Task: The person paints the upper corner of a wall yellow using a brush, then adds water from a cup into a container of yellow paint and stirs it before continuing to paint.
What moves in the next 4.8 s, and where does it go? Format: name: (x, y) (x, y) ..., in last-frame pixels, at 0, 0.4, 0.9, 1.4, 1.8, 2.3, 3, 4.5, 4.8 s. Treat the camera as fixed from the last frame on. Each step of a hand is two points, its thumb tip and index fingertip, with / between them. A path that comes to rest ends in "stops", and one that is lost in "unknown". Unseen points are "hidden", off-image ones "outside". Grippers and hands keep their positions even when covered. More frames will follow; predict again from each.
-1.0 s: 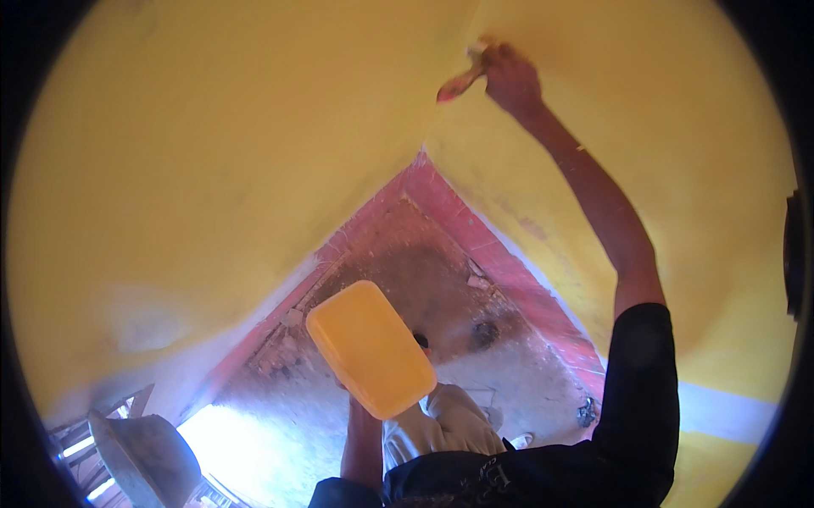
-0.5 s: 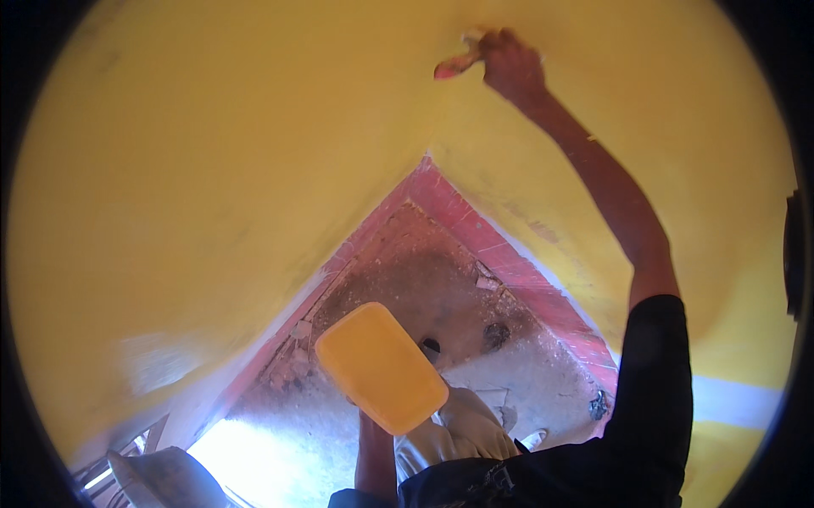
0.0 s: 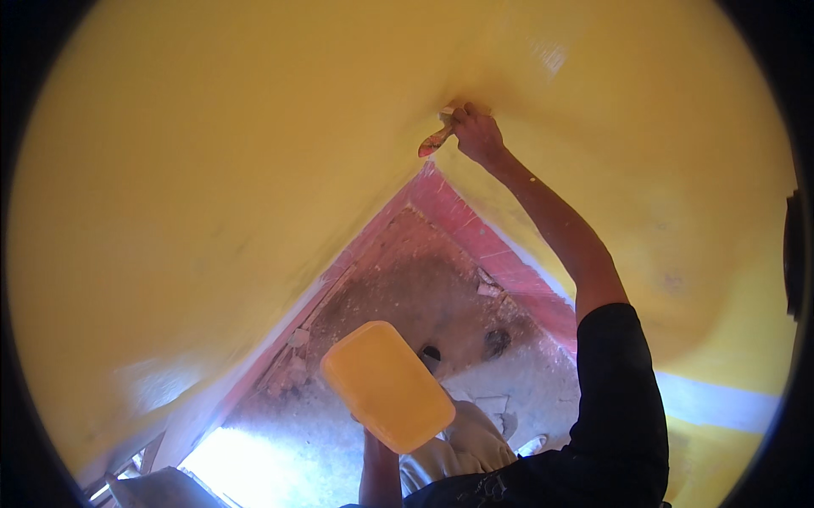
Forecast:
paint brush with red-tipped handle: (441, 132) (484, 52) (463, 123) (480, 146) (516, 117) (467, 185) (447, 160) (430, 169) (454, 133)
plastic container of yellow paint: (387, 386) (395, 388) (397, 393) (404, 396) (384, 397) (378, 399) (378, 397) (387, 388) hidden
right hand: (462, 129)/(458, 122) (512, 48)/(500, 34) (483, 125)/(478, 114) (500, 143)/(493, 133) (533, 120)/(524, 107) (482, 185)/(477, 176) (465, 158)/(458, 150) (446, 165)/(441, 159) (467, 133)/(459, 124)

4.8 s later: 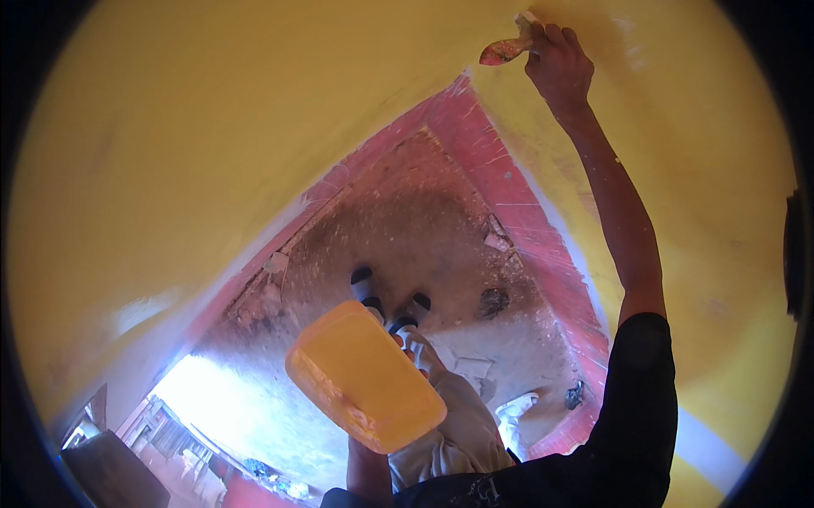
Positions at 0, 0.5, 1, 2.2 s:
paint brush with red-tipped handle: (518, 42) (470, 85) (473, 93) (593, 27)
right hand: (535, 46)/(528, 33) (489, 91)/(485, 83) (493, 95)/(488, 84) (595, 39)/(597, 23)

